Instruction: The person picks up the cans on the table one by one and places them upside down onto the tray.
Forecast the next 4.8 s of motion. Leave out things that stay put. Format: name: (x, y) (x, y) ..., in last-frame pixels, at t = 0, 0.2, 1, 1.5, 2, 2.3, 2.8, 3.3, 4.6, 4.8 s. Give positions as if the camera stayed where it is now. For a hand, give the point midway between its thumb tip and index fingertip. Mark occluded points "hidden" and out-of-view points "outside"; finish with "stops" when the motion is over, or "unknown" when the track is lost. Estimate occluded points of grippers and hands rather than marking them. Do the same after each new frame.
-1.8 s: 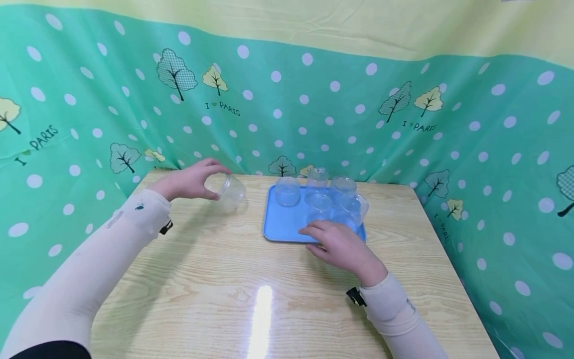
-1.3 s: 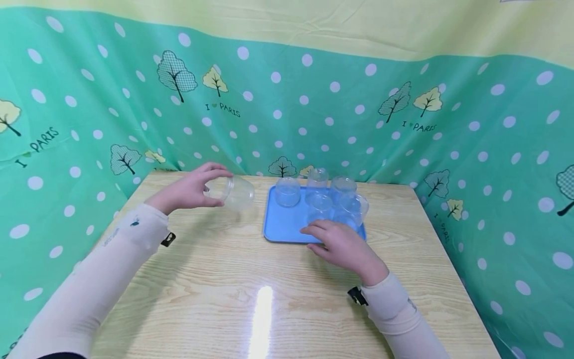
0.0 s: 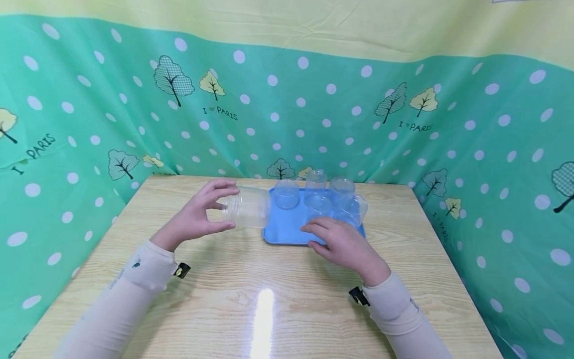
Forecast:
clear plastic jar: (248, 207) (252, 208) (262, 217) (265, 220) (268, 222) (272, 222) (277, 223) (282, 226) stops
left hand: (232, 210) (234, 212) (240, 221) (243, 225) (246, 226) (248, 227) (254, 229) (258, 232) stops
right hand: (302, 238) (302, 237) (304, 235) (304, 233) (305, 230) (304, 227) (306, 225) (301, 229) (299, 237) (299, 238)

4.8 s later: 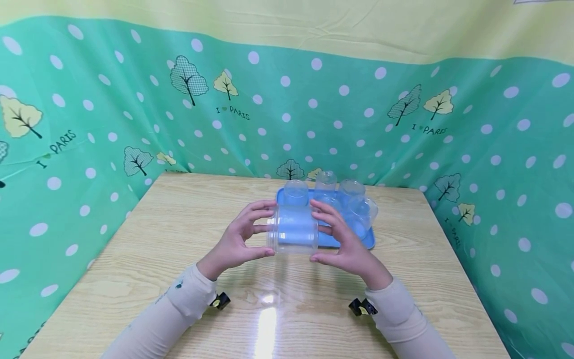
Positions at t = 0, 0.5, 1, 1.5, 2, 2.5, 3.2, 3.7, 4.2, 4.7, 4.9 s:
clear plastic jar: (294, 229) (294, 229) (294, 230) (296, 228) (302, 221) (308, 214) (312, 205) (311, 201) (307, 199) (301, 196) (298, 196)
left hand: (269, 234) (270, 233) (270, 234) (268, 231) (268, 231) (269, 233) (274, 242) (276, 250) (279, 258) (281, 264) (281, 265)
right hand: (309, 238) (309, 238) (310, 238) (313, 237) (319, 230) (324, 221) (325, 209) (319, 202) (312, 197) (301, 193) (296, 193)

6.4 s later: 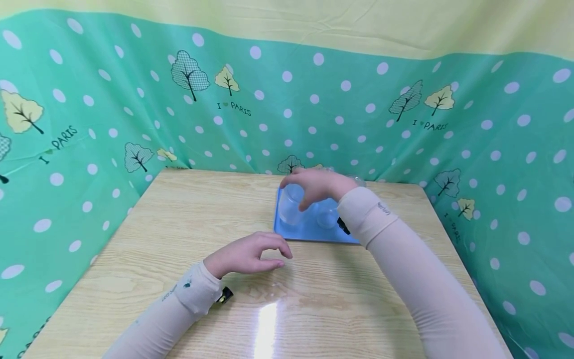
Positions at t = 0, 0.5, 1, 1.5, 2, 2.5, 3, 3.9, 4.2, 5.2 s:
right hand: (287, 200) (287, 204) (286, 208) (286, 209) (285, 209) (285, 209) (285, 209) (285, 205) (287, 204) (300, 200)

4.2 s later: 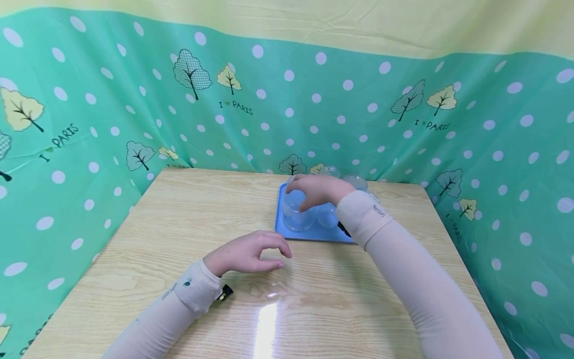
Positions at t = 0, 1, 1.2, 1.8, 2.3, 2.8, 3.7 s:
left hand: (283, 265) (283, 265) (283, 263) (282, 257) (282, 249) (283, 247) (275, 235)
right hand: (289, 203) (302, 200) (302, 201) (303, 206) (305, 210) (308, 214) (325, 217)

